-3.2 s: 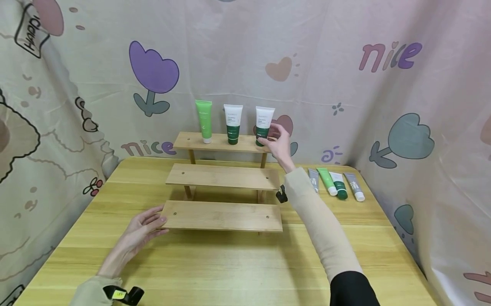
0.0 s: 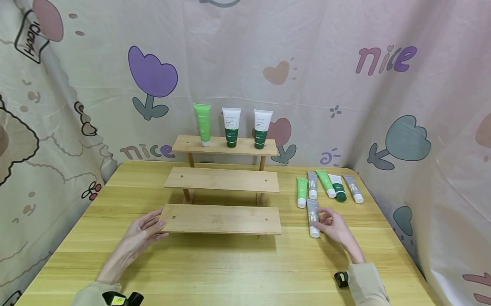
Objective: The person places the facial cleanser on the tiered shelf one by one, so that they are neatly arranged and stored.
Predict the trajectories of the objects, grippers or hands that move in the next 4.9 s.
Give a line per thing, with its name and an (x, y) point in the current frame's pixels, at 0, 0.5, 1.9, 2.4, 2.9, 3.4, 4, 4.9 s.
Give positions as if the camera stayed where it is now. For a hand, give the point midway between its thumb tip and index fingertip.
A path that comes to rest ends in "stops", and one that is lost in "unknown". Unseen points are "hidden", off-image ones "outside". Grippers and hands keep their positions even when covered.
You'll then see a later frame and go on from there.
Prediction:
gray cleanser tube with white cap: (313, 218) (315, 219) (323, 219) (323, 216) (321, 208) (315, 200) (305, 190) (280, 172)
right hand: (312, 220) (314, 222) (326, 227) (329, 225) (326, 220) (320, 211) (309, 200) (283, 182)

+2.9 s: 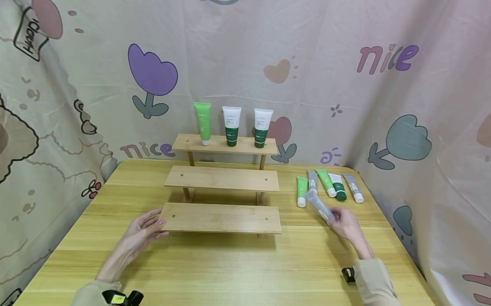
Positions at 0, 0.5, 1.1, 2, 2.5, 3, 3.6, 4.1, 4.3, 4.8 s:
gray cleanser tube with white cap: (321, 207) (315, 199) (305, 190) (280, 172) (266, 164) (254, 161) (240, 159) (228, 158) (225, 157) (217, 156)
right hand: (326, 219) (320, 210) (309, 199) (283, 181) (268, 175) (256, 172) (240, 170) (227, 170) (223, 169) (213, 168)

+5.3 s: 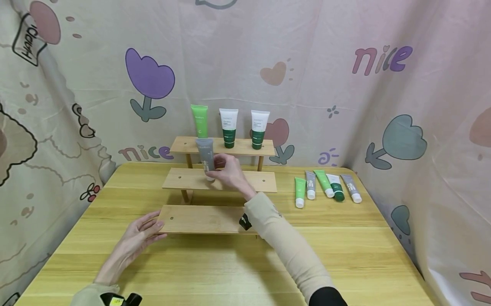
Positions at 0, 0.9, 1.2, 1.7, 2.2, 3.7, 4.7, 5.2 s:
gray cleanser tube with white cap: (207, 157) (198, 159) stops
right hand: (202, 168) (192, 168) (191, 168) (190, 168) (199, 168) (283, 182) (295, 200) (295, 205)

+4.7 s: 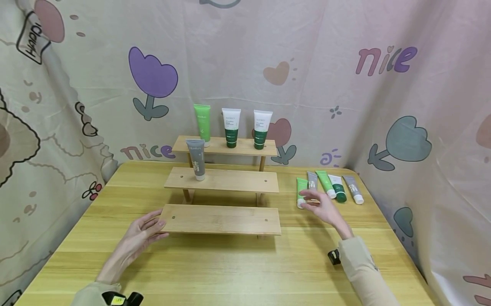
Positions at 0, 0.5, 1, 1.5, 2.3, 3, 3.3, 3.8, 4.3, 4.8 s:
light green cleanser tube: (302, 191) (302, 191) (302, 192) (298, 191) (296, 191) (295, 191) (295, 191) (296, 190) (297, 183) (299, 177)
right hand: (297, 201) (297, 206) (297, 207) (301, 207) (303, 197) (301, 200) (300, 200) (302, 200) (302, 193) (301, 190)

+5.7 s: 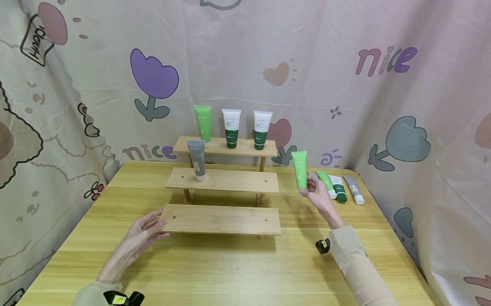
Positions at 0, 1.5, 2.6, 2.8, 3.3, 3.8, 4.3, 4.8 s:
light green cleanser tube: (301, 172) (268, 163) (240, 163) (237, 163) (234, 162) stops
right hand: (298, 185) (261, 175) (233, 173) (230, 173) (226, 172) (224, 172) (224, 172) (235, 174)

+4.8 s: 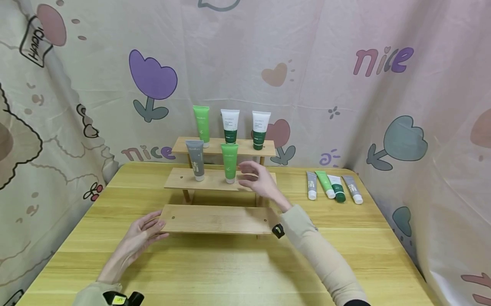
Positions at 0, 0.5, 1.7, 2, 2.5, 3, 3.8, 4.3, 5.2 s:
right hand: (234, 174) (272, 175) (305, 190) (305, 193) (306, 194) (307, 195) stops

